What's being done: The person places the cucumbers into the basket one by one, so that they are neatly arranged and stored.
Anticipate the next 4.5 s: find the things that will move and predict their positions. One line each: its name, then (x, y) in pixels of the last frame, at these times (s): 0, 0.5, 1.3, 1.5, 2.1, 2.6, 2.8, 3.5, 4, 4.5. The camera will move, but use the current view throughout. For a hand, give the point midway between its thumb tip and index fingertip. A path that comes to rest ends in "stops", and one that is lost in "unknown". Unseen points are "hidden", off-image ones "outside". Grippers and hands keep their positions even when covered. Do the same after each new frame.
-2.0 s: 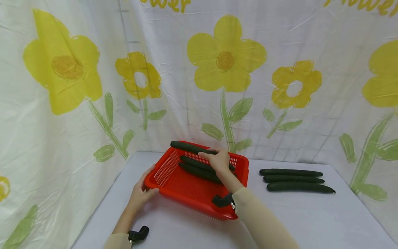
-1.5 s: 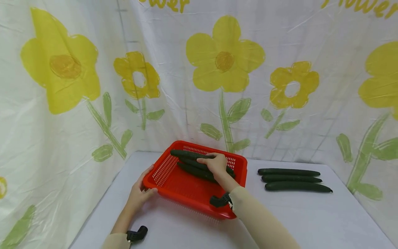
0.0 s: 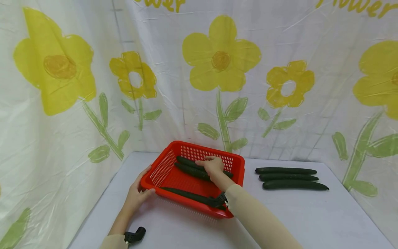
right hand: (196, 159) (198, 152) (221, 157) (233, 159) (269, 168) (285, 176) (292, 178) (289, 185) stops

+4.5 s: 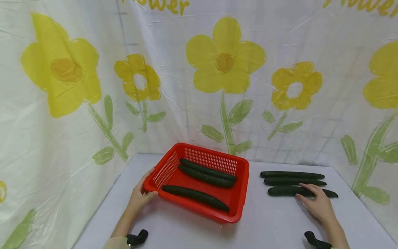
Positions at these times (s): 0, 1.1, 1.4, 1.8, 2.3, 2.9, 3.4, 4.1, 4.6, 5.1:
dark green cucumber: (302, 191) (304, 197) (304, 196) (304, 195) (307, 190) (319, 177) (328, 173) (292, 169) (264, 157) (245, 149)
right hand: (295, 190) (296, 195) (296, 195) (296, 194) (299, 188) (308, 174) (316, 170) (280, 165) (256, 156) (235, 148)

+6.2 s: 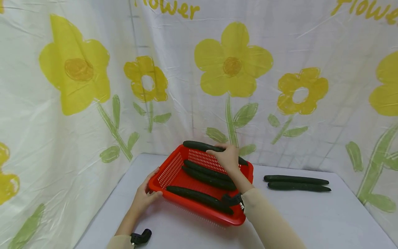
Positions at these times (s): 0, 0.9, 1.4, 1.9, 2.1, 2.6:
dark green cucumber: (215, 150) (208, 163) (208, 165) (204, 190) stops
right hand: (206, 149) (199, 161) stops

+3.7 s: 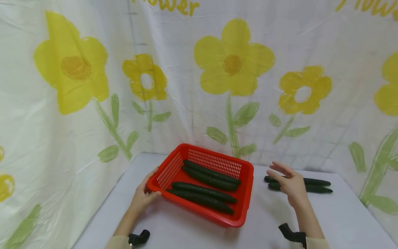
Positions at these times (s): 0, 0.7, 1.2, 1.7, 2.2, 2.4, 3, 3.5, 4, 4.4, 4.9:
dark green cucumber: (305, 188) (305, 188) (305, 188) (305, 188) (305, 188) (305, 188) (301, 190) (301, 192) (305, 198) stops
right hand: (266, 167) (294, 178) (295, 183) (295, 184) (297, 181) (301, 180) (296, 185) (293, 191) stops

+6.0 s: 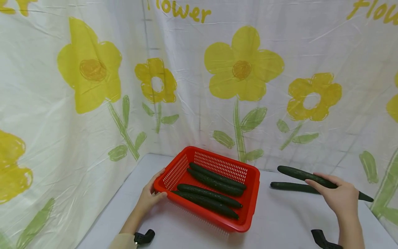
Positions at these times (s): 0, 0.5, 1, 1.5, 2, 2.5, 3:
dark green cucumber: (325, 183) (326, 180) (296, 172) (266, 158) (245, 153) (229, 148) (220, 154)
right hand: (307, 178) (309, 175) (283, 168) (254, 154) (232, 150) (218, 144) (209, 150)

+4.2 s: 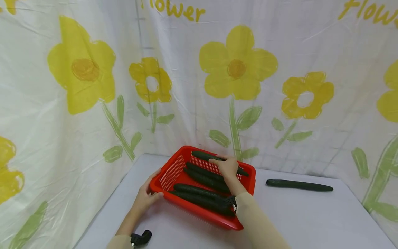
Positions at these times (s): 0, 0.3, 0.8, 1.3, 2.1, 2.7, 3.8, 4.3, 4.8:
dark green cucumber: (220, 162) (219, 164) (216, 168) (213, 176) stops
right hand: (209, 158) (207, 160) (207, 162) (206, 160) (235, 150) (269, 165) (283, 182) (287, 183) (287, 184)

